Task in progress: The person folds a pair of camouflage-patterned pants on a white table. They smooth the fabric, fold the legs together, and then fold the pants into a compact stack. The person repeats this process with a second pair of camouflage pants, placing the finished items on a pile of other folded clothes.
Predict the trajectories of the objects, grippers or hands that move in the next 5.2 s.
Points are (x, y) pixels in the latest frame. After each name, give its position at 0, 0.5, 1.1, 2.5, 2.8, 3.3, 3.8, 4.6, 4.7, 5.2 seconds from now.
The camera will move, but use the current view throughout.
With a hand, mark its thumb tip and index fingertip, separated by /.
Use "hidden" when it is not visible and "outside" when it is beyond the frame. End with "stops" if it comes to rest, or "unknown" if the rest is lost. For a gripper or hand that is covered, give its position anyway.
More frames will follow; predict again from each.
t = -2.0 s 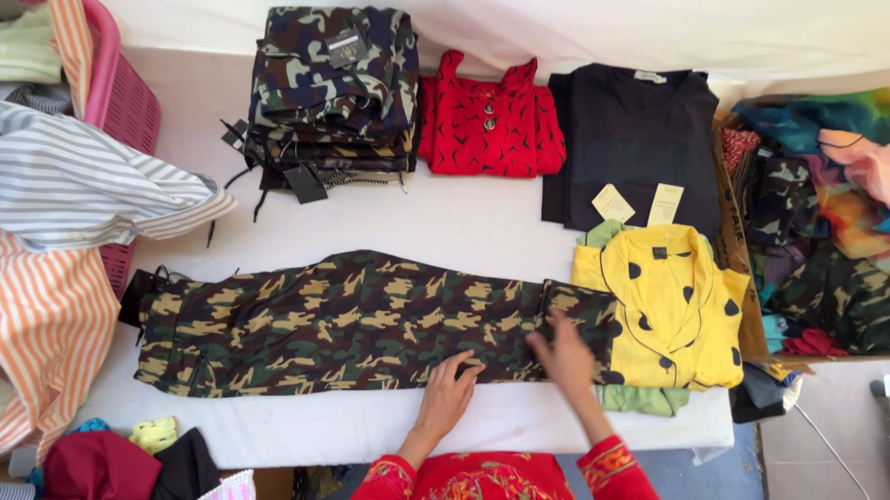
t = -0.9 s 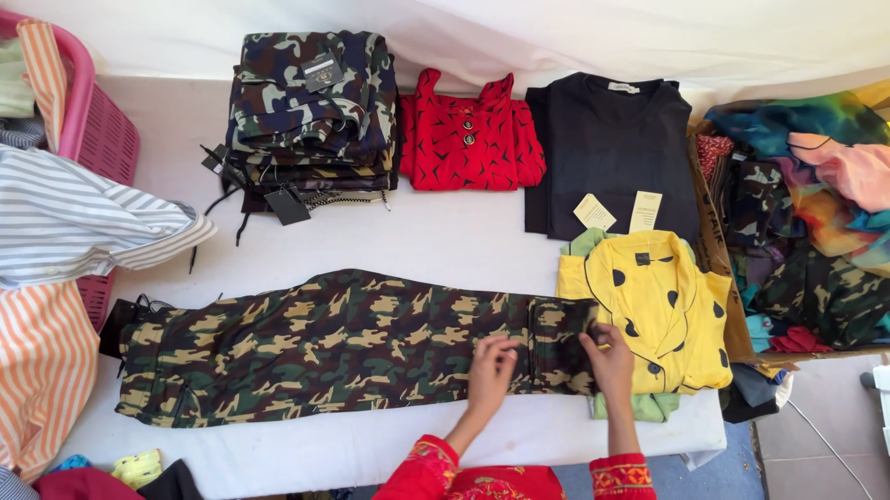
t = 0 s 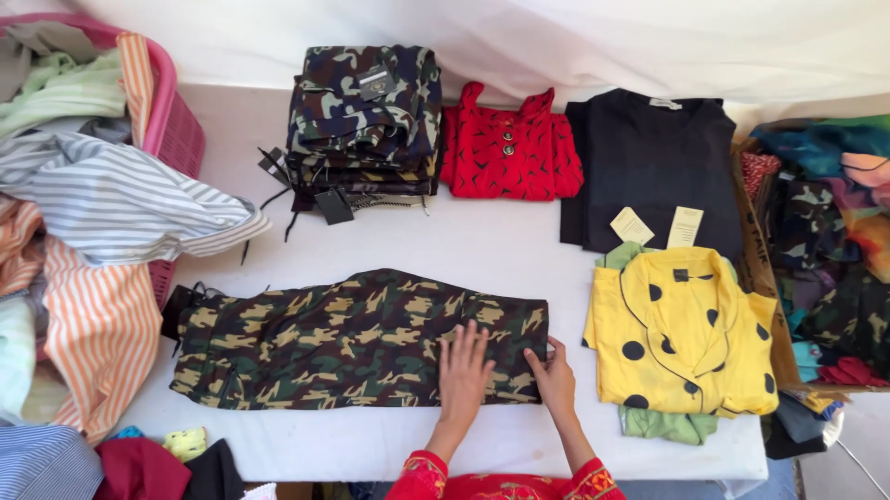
green and tan camouflage pants: (364, 343) (432, 348) (384, 347) (476, 351) (443, 354) (436, 344) (437, 343) (457, 270) (452, 264) (462, 295)
left hand: (493, 362)/(481, 328) (564, 401)/(553, 358) (425, 329)/(445, 338) (413, 352)/(427, 345) (405, 348)/(408, 349) (428, 350)/(405, 322) (400, 337)/(356, 331) (474, 301)/(463, 267) (472, 305)/(487, 279) (463, 363)/(458, 342)
right hand: (527, 352)/(549, 340) (600, 349)/(606, 341) (465, 353)/(469, 339) (540, 343)/(551, 326) (404, 397)/(409, 365) (429, 371)/(441, 327) (429, 367)/(441, 325) (517, 280)/(474, 279) (538, 278)/(495, 271) (534, 323)/(534, 316)

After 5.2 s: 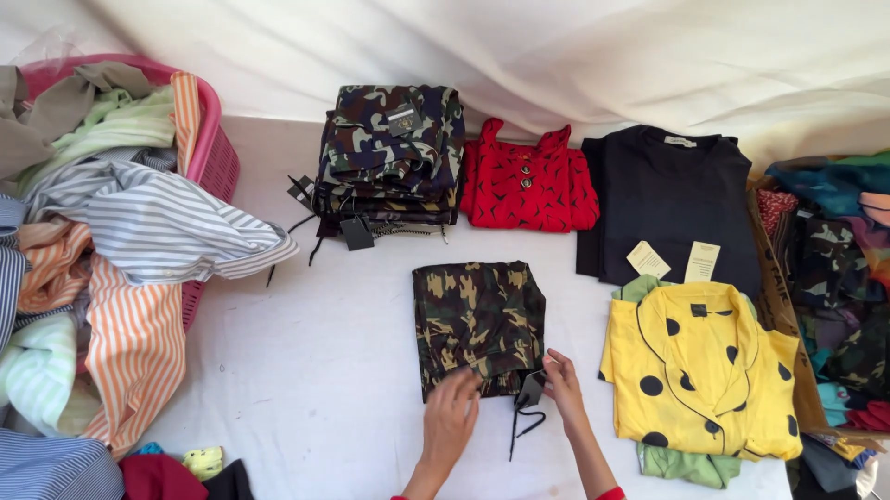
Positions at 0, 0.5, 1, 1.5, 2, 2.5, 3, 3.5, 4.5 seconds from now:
green and tan camouflage pants: (478, 328) (477, 326) (480, 327) (483, 325) (482, 333) (482, 94) (406, 132) (413, 133) (406, 121)
left hand: (479, 398)/(474, 376) (476, 389)/(470, 355) (479, 387)/(470, 354) (457, 354)/(416, 351) (465, 349)/(443, 330) (426, 119)/(397, 81) (381, 121)/(356, 91) (411, 146)/(390, 119) (402, 111)/(384, 106)
right hand: (550, 359)/(550, 351) (495, 370)/(502, 340) (502, 370)/(510, 339) (520, 334)/(555, 330) (516, 330)/(522, 320) (538, 113)/(560, 91) (438, 118)/(487, 78) (405, 141)/(422, 113) (489, 152)/(491, 131)

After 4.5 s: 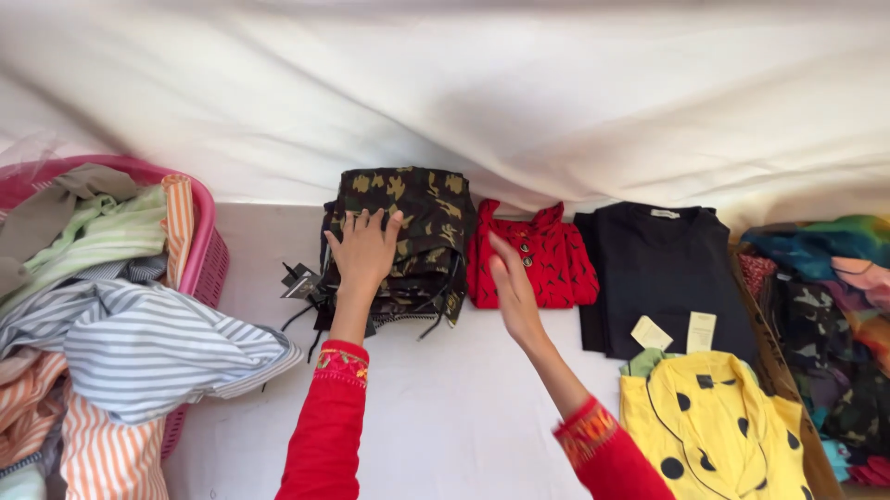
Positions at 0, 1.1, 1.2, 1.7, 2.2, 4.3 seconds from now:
blue and brown camouflage pants: (809, 328) (809, 328) (809, 328) (809, 328) (820, 343) (668, 383)
left hand: (399, 217)/(378, 208) (567, 448)/(548, 416) (572, 454)/(557, 423) (560, 454)/(548, 424) (557, 456)/(550, 427) (358, 468)/(357, 449)
right hand: (495, 262)/(493, 237) (727, 410)/(716, 395) (768, 414)/(757, 401) (849, 389)/(841, 385) (820, 364)/(834, 358) outside

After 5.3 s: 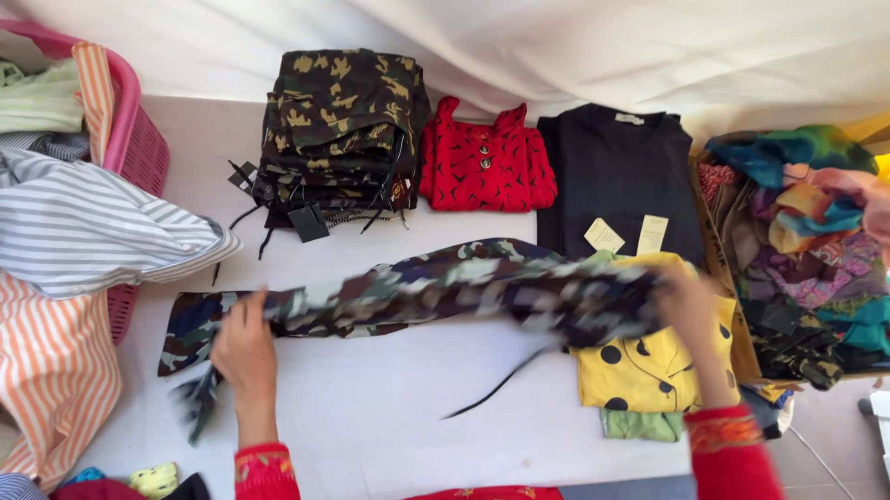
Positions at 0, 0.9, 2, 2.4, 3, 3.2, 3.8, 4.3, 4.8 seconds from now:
blue and brown camouflage pants: (431, 292) (434, 322) (442, 323) (429, 327) (425, 321) (422, 323) (422, 330) (419, 332) (425, 327)
left hand: (253, 314)/(255, 288) (205, 419)/(196, 404) (359, 353)/(355, 339) (336, 327)/(335, 316) (165, 395)/(135, 397) (164, 386)/(117, 394) (329, 377)/(302, 354) (163, 406)/(133, 411) (399, 362)/(381, 332)
right hand: (661, 292)/(645, 268) (629, 360)/(617, 346) (465, 344)/(459, 319) (474, 291)/(477, 285) (427, 336)/(439, 302) (427, 335)/(439, 301) (480, 393)/(492, 354) (568, 383)/(571, 367) (445, 368)/(464, 330)

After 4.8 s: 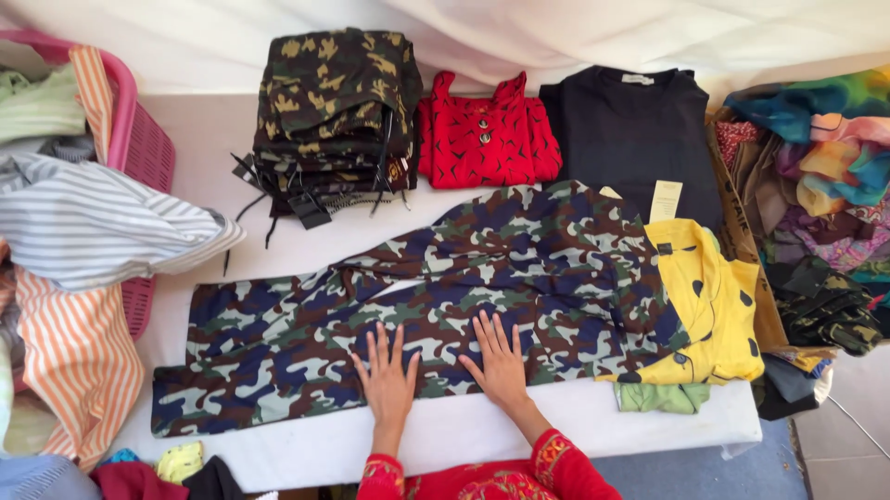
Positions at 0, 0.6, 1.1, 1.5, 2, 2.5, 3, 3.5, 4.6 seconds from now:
blue and brown camouflage pants: (438, 317) (440, 318) (432, 312) (433, 310) (427, 333) (429, 333) (440, 328) (441, 356) (453, 328)
left hand: (415, 352)/(394, 324) (240, 354)/(224, 344) (239, 297)/(242, 271) (200, 285)/(196, 280) (201, 358)/(192, 350) (208, 345)/(193, 362) (189, 371)/(168, 377) (194, 427)/(155, 441) (265, 324)/(256, 322)
right hand: (461, 356)/(478, 317) (463, 357)/(478, 318) (572, 194)/(567, 178) (592, 220)/(599, 206) (648, 323)/(638, 309) (636, 281)/(625, 262) (682, 270)/(679, 264) (675, 376)/(672, 372) (642, 275)/(646, 259)

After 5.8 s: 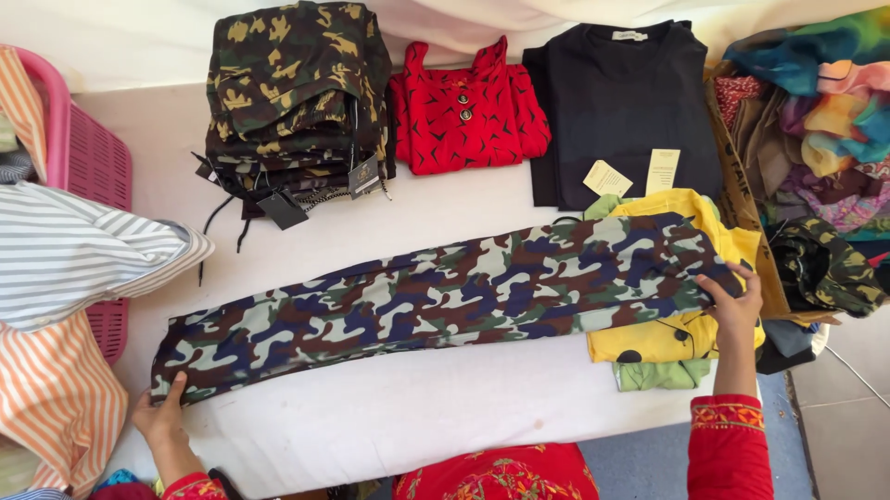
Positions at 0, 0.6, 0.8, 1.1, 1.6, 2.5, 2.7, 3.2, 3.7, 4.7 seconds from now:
blue and brown camouflage pants: (445, 294) (435, 305) (440, 304) (441, 295) (435, 293) (439, 284) (437, 284) (441, 331) (451, 333) (440, 325)
left hand: (185, 370)/(170, 374) (210, 332)/(207, 334) (362, 281)/(360, 275) (444, 242)/(441, 235) (455, 290)/(439, 254) (209, 357)/(178, 378) (198, 356)/(163, 371) (198, 405)/(143, 417) (190, 399)/(151, 410) (172, 395)/(148, 394)
right hand: (696, 279)/(726, 263) (686, 259)/(703, 246) (564, 245)/(561, 228) (529, 230)/(531, 223) (509, 249)/(531, 215) (661, 271)/(685, 282) (662, 271)/(680, 278) (680, 308)/(703, 302) (461, 301)/(462, 279) (446, 352)/(457, 304)

